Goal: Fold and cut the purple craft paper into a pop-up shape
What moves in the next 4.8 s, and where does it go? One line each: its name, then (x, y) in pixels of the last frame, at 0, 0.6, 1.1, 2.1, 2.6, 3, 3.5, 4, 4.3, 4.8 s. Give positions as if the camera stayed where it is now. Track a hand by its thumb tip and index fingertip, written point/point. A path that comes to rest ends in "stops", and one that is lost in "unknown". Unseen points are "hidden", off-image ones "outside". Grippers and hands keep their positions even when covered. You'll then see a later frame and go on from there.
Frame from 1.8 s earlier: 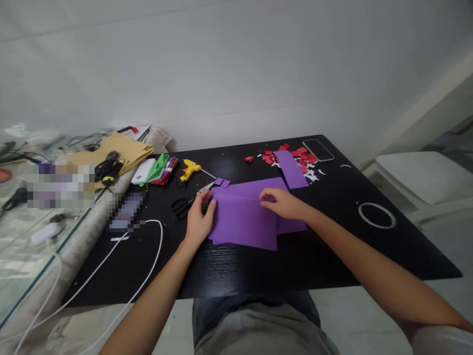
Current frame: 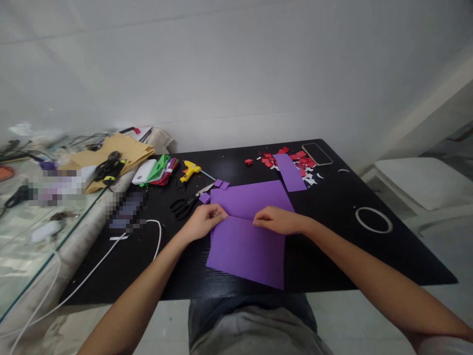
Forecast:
purple craft paper sheet: (248, 250) (244, 245) (244, 247) (254, 246) (249, 245) stops
left hand: (229, 215)/(225, 220) (239, 236)/(244, 221) (242, 240)/(246, 222) (255, 242)/(254, 220) (237, 239)/(235, 218) (219, 237)/(215, 218) (220, 237)/(217, 220) (220, 237)/(217, 220) (220, 237)/(217, 219) (244, 220)/(243, 224)
right hand: (253, 223)/(263, 230) (249, 235)/(240, 224) (249, 237)/(239, 223) (262, 229)/(253, 219) (260, 229)/(253, 221) (257, 225)/(251, 221) (233, 216)/(236, 221) (259, 214)/(266, 225) (274, 214)/(281, 223) (256, 216)/(256, 218)

